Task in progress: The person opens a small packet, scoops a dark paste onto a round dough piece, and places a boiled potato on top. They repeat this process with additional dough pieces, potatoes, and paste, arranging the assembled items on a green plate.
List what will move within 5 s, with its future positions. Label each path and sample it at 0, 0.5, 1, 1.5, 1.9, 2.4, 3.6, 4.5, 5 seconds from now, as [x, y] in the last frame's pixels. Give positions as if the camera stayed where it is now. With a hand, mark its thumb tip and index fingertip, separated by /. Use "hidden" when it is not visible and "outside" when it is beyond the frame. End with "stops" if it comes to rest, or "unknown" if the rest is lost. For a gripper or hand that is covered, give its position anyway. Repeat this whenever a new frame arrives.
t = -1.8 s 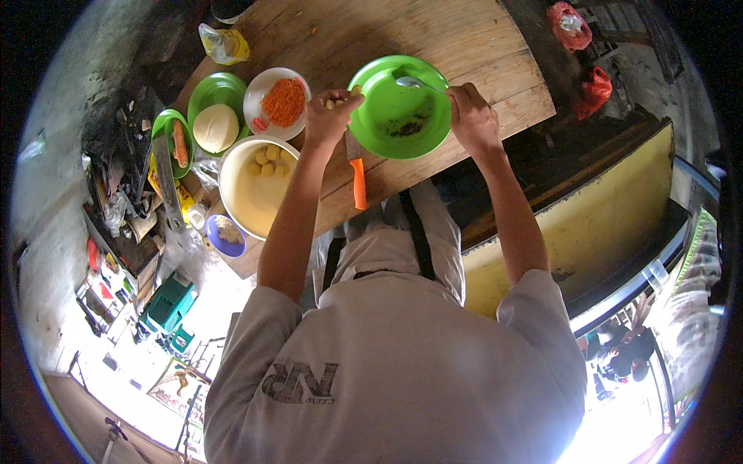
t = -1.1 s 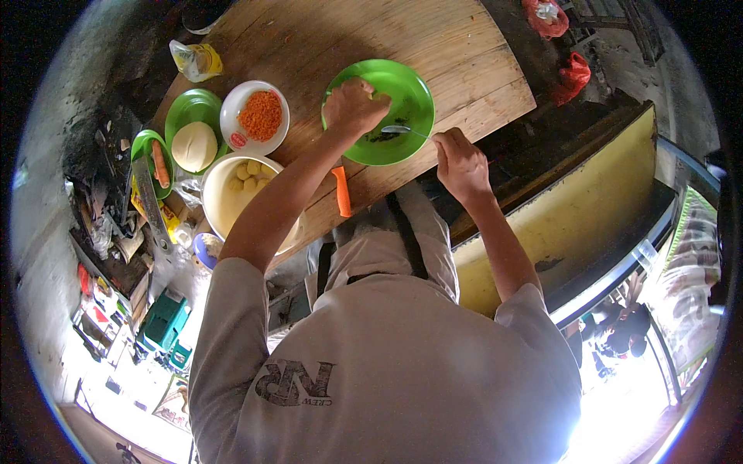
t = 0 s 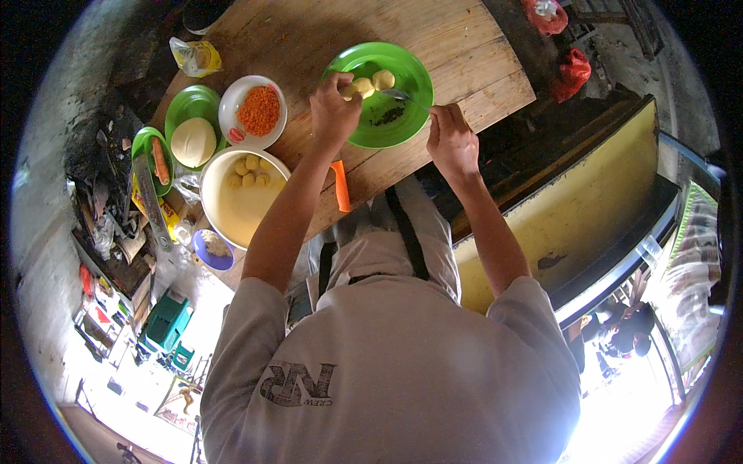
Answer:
yellow dough ball: [363, 87] [362, 87] [362, 87] [363, 87] [357, 83] [352, 80] stops
yellow dough ball: [347, 89] [363, 70] [351, 60] stops
left hand: [359, 94]/[350, 78] [369, 82]/[356, 63] [361, 101]/[343, 84] [372, 94]/[357, 78] [366, 92]/[345, 75] [362, 85]/[345, 69] [353, 116]/[340, 105] [368, 117]/[356, 117] [373, 139]/[367, 130]
right hand: [436, 117]/[434, 111] [435, 121]/[435, 117] [445, 122]/[439, 110] [441, 110]/[435, 101] [436, 109]/[431, 100] [426, 113]/[422, 104] [438, 118]/[431, 107] [444, 108]/[432, 97] [431, 96]/[425, 90]

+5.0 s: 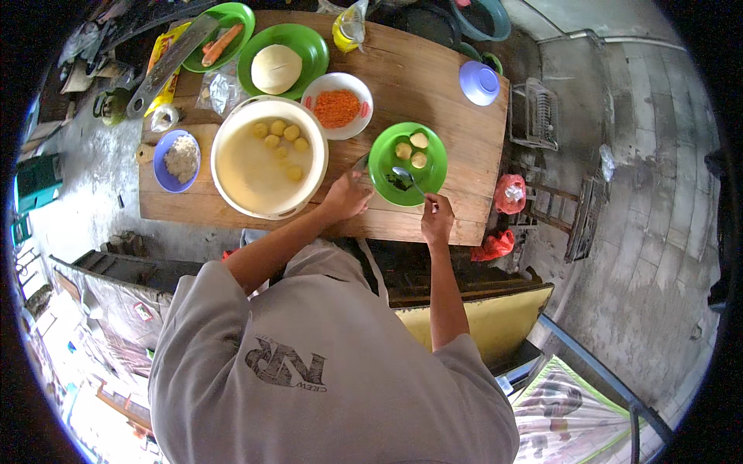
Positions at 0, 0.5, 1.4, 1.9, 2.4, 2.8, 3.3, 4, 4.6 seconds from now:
metal spoon: [413, 183] [416, 180] [418, 182] [418, 181] [417, 179] [419, 180] [416, 180] [424, 183] [445, 173]
hollowed yellow dough piece: [295, 173] [298, 168] [289, 160] [283, 167] [277, 168] [274, 161] [279, 165] [302, 195] [360, 196]
left hand: [369, 197]/[368, 188] [295, 174]/[301, 161] [280, 155]/[294, 146] [286, 165]/[292, 158] [282, 160]/[288, 158] [269, 156]/[281, 156] [285, 167]/[290, 164] [300, 183]/[315, 186] [355, 180]/[366, 189]
right hand: [427, 201]/[427, 194] [431, 196]/[442, 188] [439, 212]/[447, 207] [444, 201]/[454, 195] [448, 202]/[459, 200] [457, 197]/[458, 196] [424, 195]/[443, 178] [437, 203]/[439, 200] [467, 179]/[462, 171]

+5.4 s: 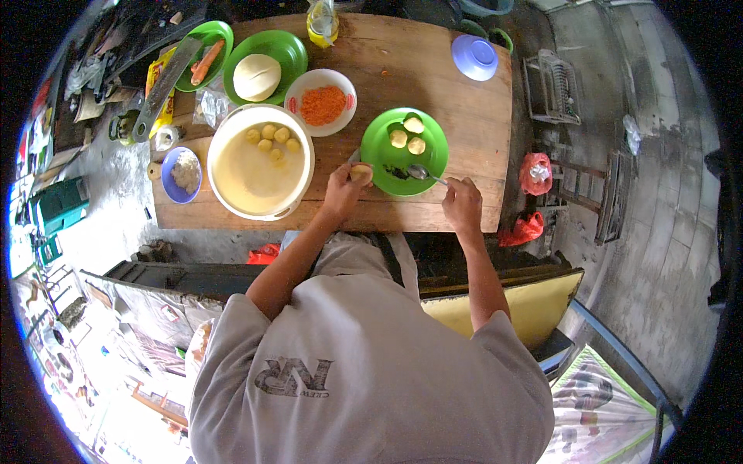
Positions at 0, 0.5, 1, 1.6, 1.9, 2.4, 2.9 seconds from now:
metal spoon: [430, 176] [407, 177] [404, 176] [411, 174] [406, 174] [411, 175] [430, 174]
hollowed yellow dough piece: [361, 174] [362, 158] [353, 161] [382, 168] [384, 167] [384, 165] [362, 171]
left hand: [366, 172]/[369, 169] [353, 147]/[367, 151] [342, 152]/[357, 153] [376, 152]/[385, 159] [378, 148]/[388, 158] [376, 150]/[387, 155] [356, 157]/[368, 163]
right hand: [450, 189]/[446, 179] [426, 195]/[424, 186] [422, 188]/[421, 185] [435, 191]/[435, 186] [430, 195]/[429, 185] [435, 199]/[433, 189] [451, 191]/[449, 184]

